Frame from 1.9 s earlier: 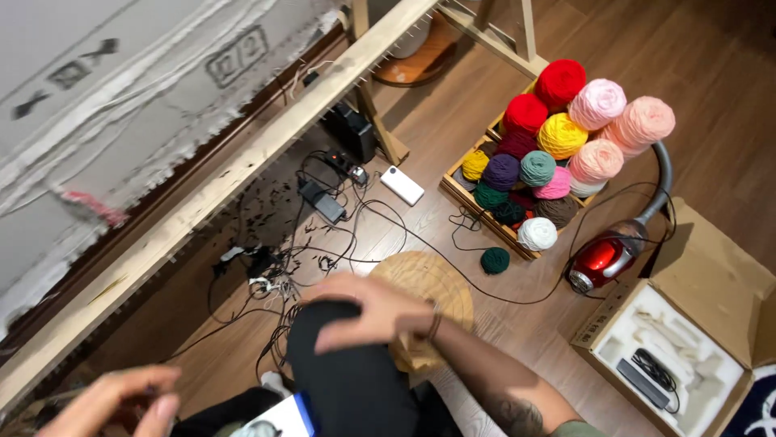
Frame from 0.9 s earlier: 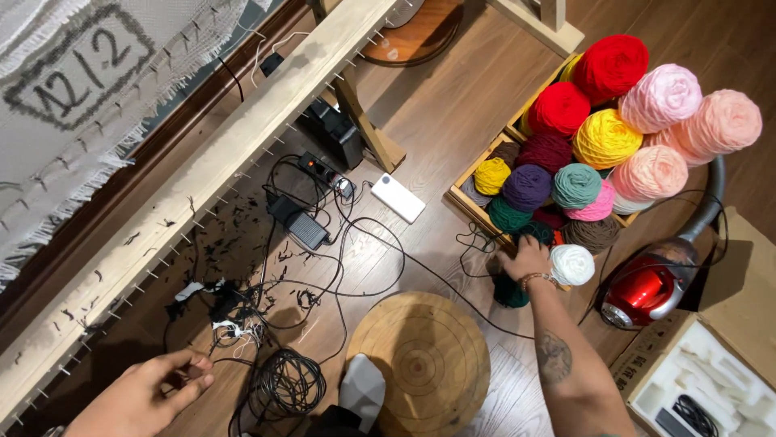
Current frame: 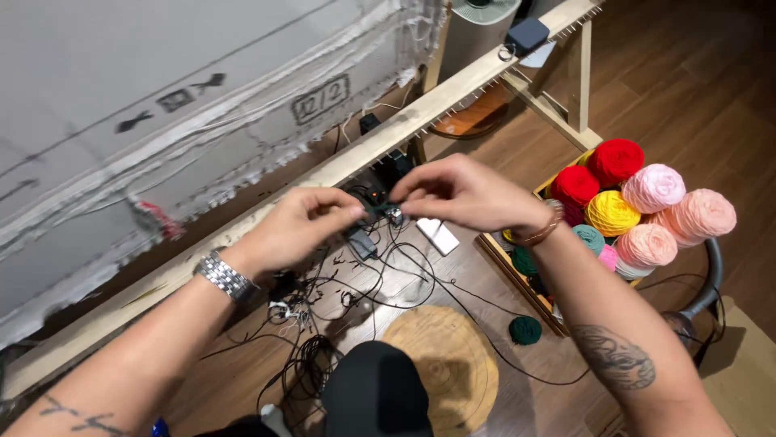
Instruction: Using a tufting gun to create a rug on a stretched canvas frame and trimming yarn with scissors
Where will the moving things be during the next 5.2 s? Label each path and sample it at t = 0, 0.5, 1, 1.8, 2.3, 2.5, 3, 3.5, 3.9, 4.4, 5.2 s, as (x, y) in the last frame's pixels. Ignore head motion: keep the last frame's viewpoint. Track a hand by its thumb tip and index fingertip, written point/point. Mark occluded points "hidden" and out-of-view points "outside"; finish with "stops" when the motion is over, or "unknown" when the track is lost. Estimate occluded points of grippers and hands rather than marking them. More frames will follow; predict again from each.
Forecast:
metal scissors: hidden outside outside outside outside outside outside outside outside outside (9, 403)
dark green yarn strand: (378, 208) (307, 224) (210, 293) (197, 289) (201, 268) (194, 267) (200, 284) (154, 315) (112, 343) (104, 339) hidden
left hand: (355, 217)/(364, 212) (252, 257)/(270, 231) (133, 349)/(163, 323) (149, 318)/(170, 295) (91, 206)/(89, 200) (104, 167)/(80, 157) (96, 177)/(86, 171) (63, 412)/(71, 402) outside outside outside/(4, 416)
right hand: (402, 208)/(392, 200) (357, 231)/(320, 203) (197, 319)/(197, 307) (167, 309)/(171, 287) (176, 295)/(177, 280) (177, 290)/(178, 275) (178, 302)/(180, 286) (126, 333)/(133, 322) (73, 364)/(82, 353) (63, 361)/(72, 337) outside/(67, 367)

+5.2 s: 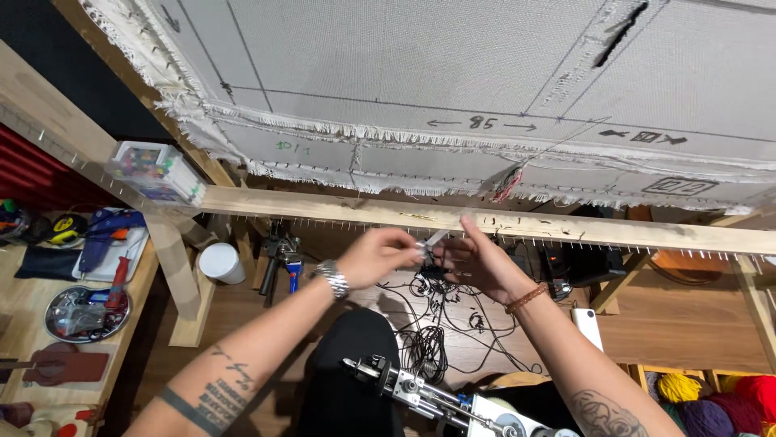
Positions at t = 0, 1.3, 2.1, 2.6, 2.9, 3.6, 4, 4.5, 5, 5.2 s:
metal scissors: (430, 243) (518, 287) (517, 283) (504, 288) (507, 288) (506, 283) (509, 283) (508, 280) (513, 277) (513, 278)
dark green yarn strand: hidden (474, 260) (488, 233) (499, 241) (503, 246) (500, 241) (504, 241) (505, 248) (503, 244) (480, 248)
left hand: (415, 256)/(417, 247) (472, 252)/(473, 252) (476, 236)/(481, 235) (491, 241)/(495, 242) (498, 247)/(501, 249) (496, 244)/(499, 248) (499, 242)/(501, 247) (501, 248)/(505, 252) (499, 242)/(502, 246) (490, 239)/(473, 228)
right hand: (461, 215)/(446, 243) (505, 294)/(506, 313) (509, 305)/(499, 303) (496, 309)/(492, 317) (492, 307)/(493, 312) (490, 303)/(502, 314) (495, 308)/(495, 313) (493, 306)/(496, 310) (496, 299)/(503, 309) (496, 305)/(503, 313)

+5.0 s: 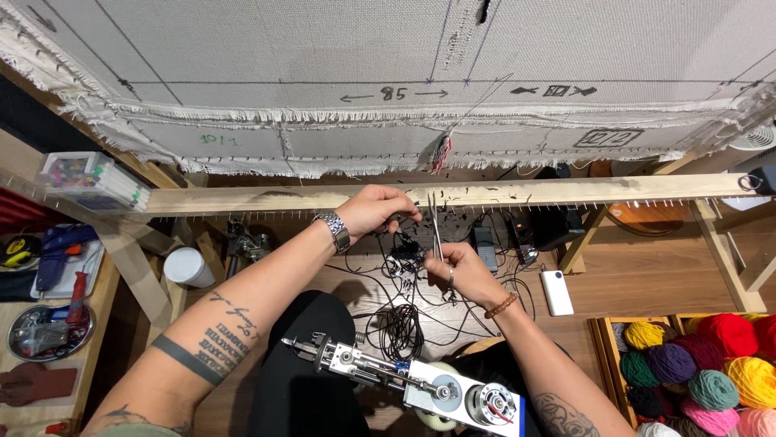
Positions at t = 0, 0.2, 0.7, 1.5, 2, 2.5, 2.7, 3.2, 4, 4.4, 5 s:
metal scissors: (438, 240) (440, 241) (404, 212) (319, 203) (295, 197) stops
dark green yarn strand: (418, 209) (404, 216) (418, 226) (407, 239) (406, 243) (405, 248) (397, 263) (359, 377) (347, 389) (337, 385) (371, 350)
left hand: (414, 207)/(419, 211) (408, 205)/(399, 198) (412, 202)/(417, 221) (312, 192)/(318, 196) (290, 193)/(292, 202) (310, 195)/(306, 201) (334, 228)/(338, 225) (332, 345)/(360, 328) (325, 394)/(349, 368) (329, 383)/(338, 369) (396, 295)/(405, 278)
right hand: (421, 263)/(430, 273) (423, 269)/(433, 277) (414, 253)/(415, 229) (414, 241)/(405, 251) (418, 238)/(409, 252) (417, 243)/(408, 252) (409, 259)/(398, 271) (369, 387)/(371, 402) (352, 401)/(361, 418) (344, 405)/(344, 398) (376, 350)/(373, 357)

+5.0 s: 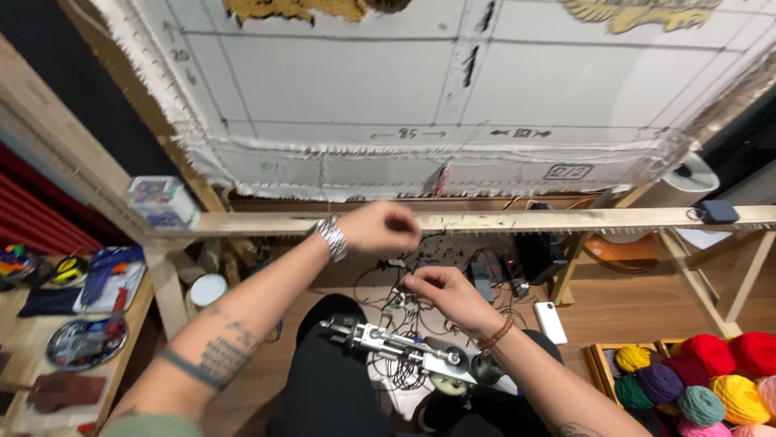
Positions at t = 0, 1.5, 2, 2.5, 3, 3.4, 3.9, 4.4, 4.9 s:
wire threader with red and white tassel: (441, 180) (337, 289) hidden hidden hidden hidden hidden hidden hidden
dark green yarn strand: (401, 282) (455, 262) (369, 276) (347, 299) (330, 330) (341, 317) (335, 318) (339, 324) (328, 320)
left hand: (419, 241)/(423, 234) (365, 221)/(369, 213) (314, 339)/(322, 326) (317, 339)/(324, 321) (324, 342)/(326, 313) (339, 325)/(344, 316) (336, 323)/(342, 313) (339, 332)/(340, 326) (316, 323)/(322, 321)
right hand: (405, 280)/(402, 288) (462, 235)/(461, 241) (375, 272)/(379, 258) (351, 305)/(345, 298) (332, 332)/(337, 333) (341, 318)/(341, 318) (339, 318)/(334, 317) (341, 321)/(340, 322) (331, 320)/(328, 318)

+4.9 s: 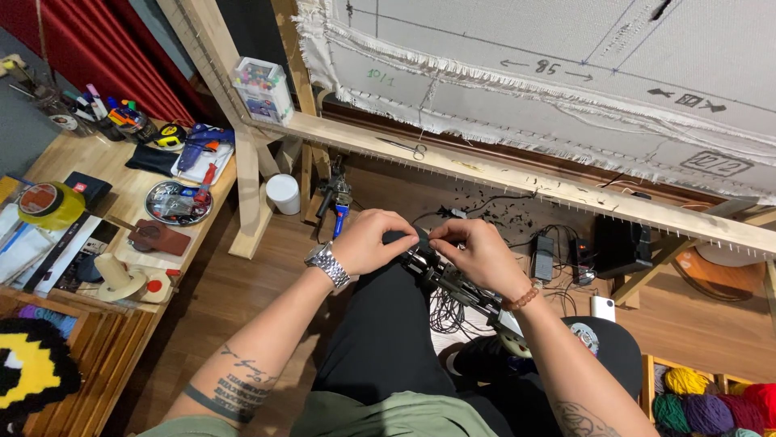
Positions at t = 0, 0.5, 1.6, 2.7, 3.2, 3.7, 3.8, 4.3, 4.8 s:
wire threader with red and white tassel: hidden hidden hidden (467, 126) (491, 128) stops
dark green yarn strand: (428, 240) (424, 245) (419, 223) hidden hidden (475, 240) (480, 247) (495, 258) (522, 228)
left hand: (414, 240)/(417, 240) (407, 242)/(418, 233) (358, 227)/(361, 219) (431, 167)/(429, 154) (394, 201)/(411, 191) (400, 260)/(418, 232) (408, 271)/(423, 236) (422, 283)/(427, 254) (433, 281)/(431, 263)
right hand: (433, 241)/(428, 239) (427, 247)/(424, 250) (420, 226)/(415, 213) (557, 80)/(558, 75) (548, 80)/(553, 77) (491, 251)/(474, 243) (488, 259)/(477, 257) (511, 265)/(505, 269) (558, 275)/(542, 266)

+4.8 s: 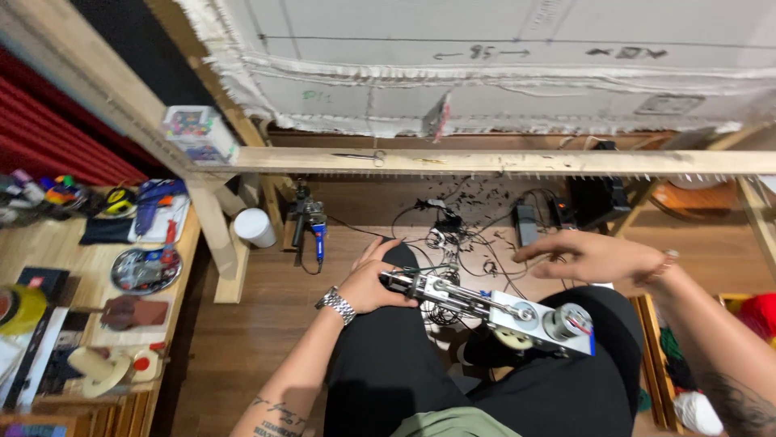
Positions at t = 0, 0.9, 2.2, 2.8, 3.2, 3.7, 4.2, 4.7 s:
tufting gun: (495, 310) (547, 244) (682, 91) outside (741, 79) (739, 87) (750, 87) (753, 88)
dark green yarn strand: (488, 238) (527, 168) outside outside outside outside outside outside
left hand: (415, 306)/(409, 285) (460, 203)/(458, 195) (634, 66)/(609, 63) (738, 14)/(672, 15) (710, 9)/(679, 17) (706, 1)/(663, 13) (704, 4)/(667, 14) (709, 2)/(670, 16)
right hand: (535, 276)/(518, 265) (658, 341)/(672, 294) outside outside outside outside/(772, 118) outside outside

